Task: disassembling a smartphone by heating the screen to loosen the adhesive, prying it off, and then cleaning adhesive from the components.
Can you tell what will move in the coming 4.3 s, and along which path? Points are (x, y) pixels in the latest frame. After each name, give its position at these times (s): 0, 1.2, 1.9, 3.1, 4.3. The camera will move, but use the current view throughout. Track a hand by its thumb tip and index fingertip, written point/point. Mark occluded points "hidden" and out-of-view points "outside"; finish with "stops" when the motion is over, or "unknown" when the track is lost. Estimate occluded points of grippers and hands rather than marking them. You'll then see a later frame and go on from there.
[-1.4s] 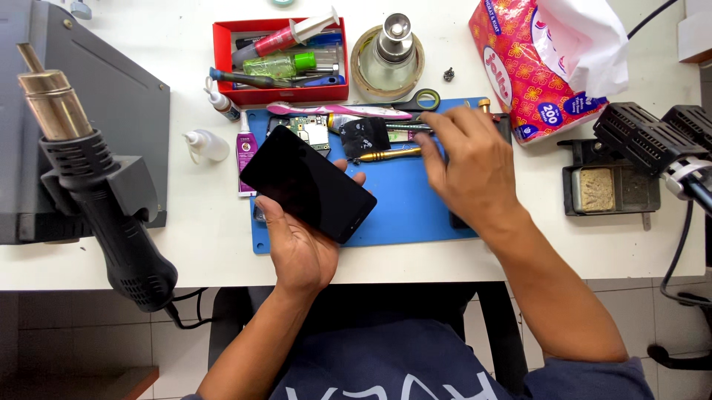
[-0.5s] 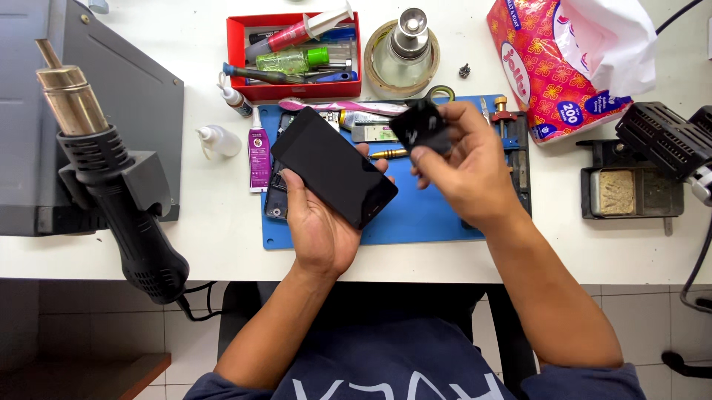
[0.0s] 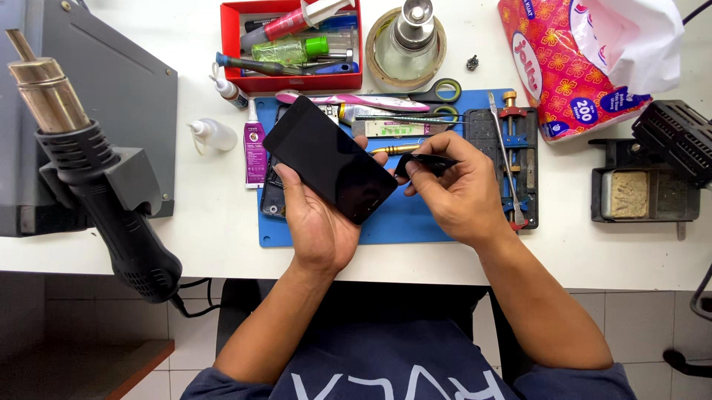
black smartphone screen: (329, 160) (324, 161) (329, 168) (373, 164) (374, 207)
thin black pry card: (423, 166) (413, 179) (413, 182) (476, 150) (417, 168)
left hand: (279, 166)/(329, 131) (284, 180)/(326, 137) (290, 189)/(347, 146) (324, 186)/(294, 141) (376, 239)/(373, 176)
right hand: (412, 166)/(413, 161) (399, 175)/(403, 171) (395, 177)/(404, 179) (446, 152)/(462, 147) (414, 177)/(422, 143)

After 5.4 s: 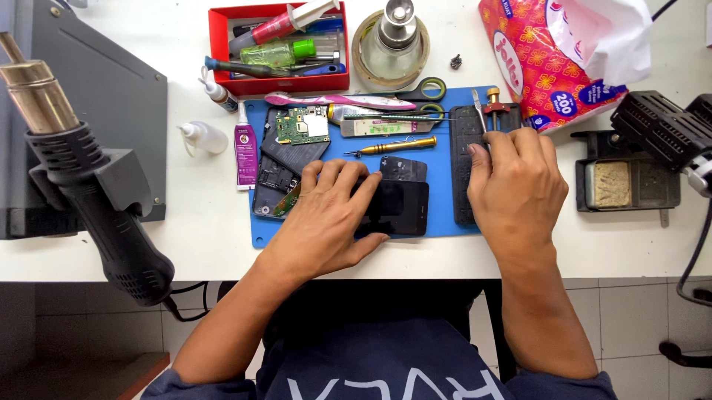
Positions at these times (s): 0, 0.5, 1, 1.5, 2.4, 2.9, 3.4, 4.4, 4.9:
black smartphone screen: (384, 208) (405, 202) (408, 199) (393, 196) stops
long metal spudger: (482, 118) (479, 123) (467, 122) (512, 122) (618, 124) hidden hidden (332, 184) (337, 189)
white tissue sheet: (612, 39) (612, 39) (612, 39) (612, 39) outside (522, 78) (425, 136) (332, 140) (360, 140)
left hand: (378, 240)/(378, 176) (403, 234)/(404, 171) (407, 232)/(413, 165) (450, 212)/(449, 142) (652, 55)/(650, 46) (456, 144)/(445, 130) (395, 132)/(401, 114) (295, 133)/(314, 138) (309, 121)/(316, 127)
right hand: (475, 144)/(487, 140) (474, 156)/(482, 145) (478, 157)/(474, 144) (491, 170)/(491, 145) (569, 144)/(590, 124) (538, 155)/(539, 146) (407, 174)/(401, 157) (357, 175)/(348, 173) (370, 193)/(363, 190)

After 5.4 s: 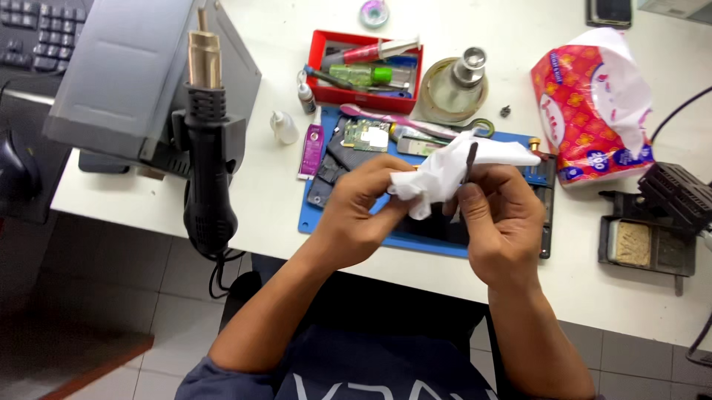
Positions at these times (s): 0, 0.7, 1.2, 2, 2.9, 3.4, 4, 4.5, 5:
black smartphone screen: (434, 226) (434, 226) (434, 226) (434, 226) (430, 191) (434, 198) stops
long metal spudger: (468, 167) (441, 164) (457, 169) (480, 176) (568, 151) (565, 153) (559, 160) (552, 170) (549, 174)
white tissue sheet: (451, 169) (345, 152) (283, 151) (270, 178) stops
left hand: (410, 187)/(418, 180) (343, 188)/(355, 170) (324, 193)/(298, 172) (427, 223)/(408, 173) (425, 217)/(434, 157) (424, 217)/(434, 162) (427, 222)/(434, 166) stops
right hand: (470, 186)/(463, 183) (437, 180)/(438, 173) (423, 177)/(422, 170) (480, 164)/(476, 159) (523, 155)/(531, 151) (510, 157)/(509, 155) (481, 167)/(502, 160) (473, 171)/(490, 166) (473, 170)/(489, 166)

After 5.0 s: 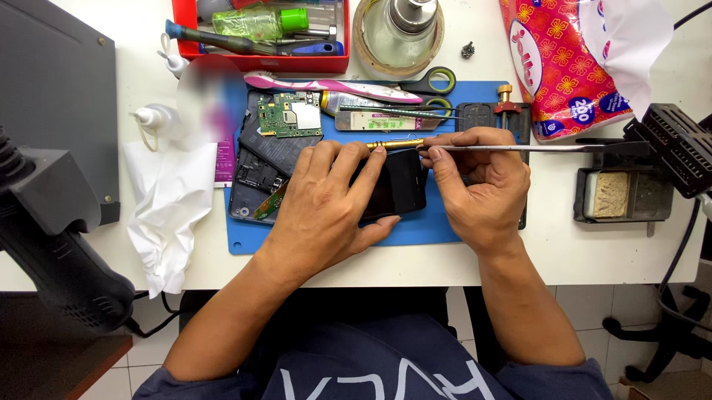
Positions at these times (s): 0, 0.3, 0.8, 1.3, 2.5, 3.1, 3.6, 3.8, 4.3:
long metal spudger: (530, 148) (529, 152) (523, 167) (523, 168) (515, 173) (523, 167) (528, 157) (530, 160) (532, 151)

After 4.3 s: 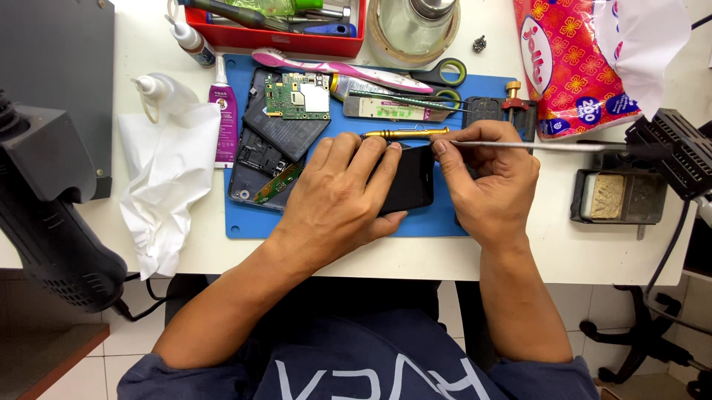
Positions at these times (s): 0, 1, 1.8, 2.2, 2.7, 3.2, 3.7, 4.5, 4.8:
black smartphone screen: (406, 180) (409, 185) (414, 181) (416, 179) (415, 183) (415, 186) stops
long metal spudger: (543, 146) (557, 119) (551, 99) (560, 104) (563, 112) (569, 161) (565, 162) (567, 202) (572, 185)
left hand: (400, 211)/(392, 144) (400, 216)/(399, 147) (401, 206)/(403, 146) (399, 202)/(404, 151) (409, 204)/(403, 150) (422, 217)/(400, 152) (416, 221)/(398, 152) (421, 221)/(400, 156) (410, 216)/(401, 153)
right hand: (439, 141)/(459, 137) (438, 146)/(468, 136) (454, 142)/(473, 126) (456, 146)/(476, 131) (457, 146)/(481, 131) (457, 149)/(486, 147) (459, 150)/(487, 149) (459, 152)/(485, 156) (458, 153)/(478, 158)

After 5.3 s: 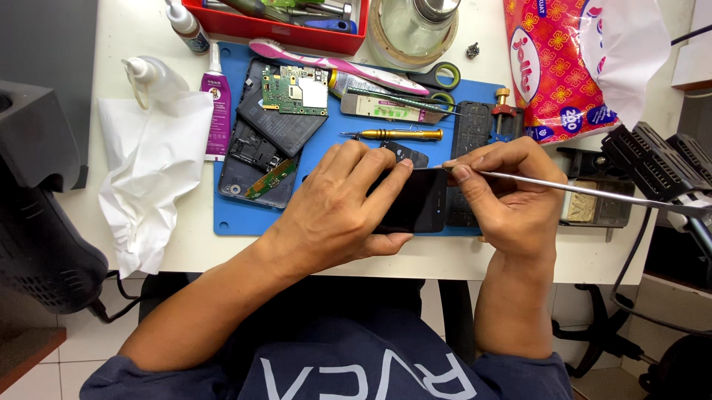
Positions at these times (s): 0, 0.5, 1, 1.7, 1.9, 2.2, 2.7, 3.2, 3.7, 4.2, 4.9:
black smartphone screen: (415, 201) (412, 208) (409, 203) (391, 201) (385, 200) (381, 198) (393, 191) (396, 183) (384, 189) (389, 180) (347, 191)
long metal spudger: (570, 188) (566, 160) (548, 134) (508, 82) (493, 82) (482, 74) (495, 77) (502, 71) (503, 69) (481, 60) (450, 68)
left hand: (415, 230)/(404, 161) (399, 232)/(408, 170) (385, 219)/(404, 166) (377, 230)/(383, 164) (376, 231)/(377, 166) (370, 225)/(373, 167) (376, 217)/(387, 154) (381, 220)/(389, 146) (389, 215)/(374, 165) (378, 208)/(379, 161) (352, 201)/(334, 160)
right hand: (459, 166)/(483, 169) (447, 177)/(464, 175) (441, 171)/(444, 171) (426, 158)/(425, 153) (420, 157)/(423, 150) (413, 153)/(413, 138) (421, 154)/(426, 128) (423, 146)/(438, 135) (420, 149)/(434, 137) (421, 144)/(451, 105) (360, 150)/(371, 111)

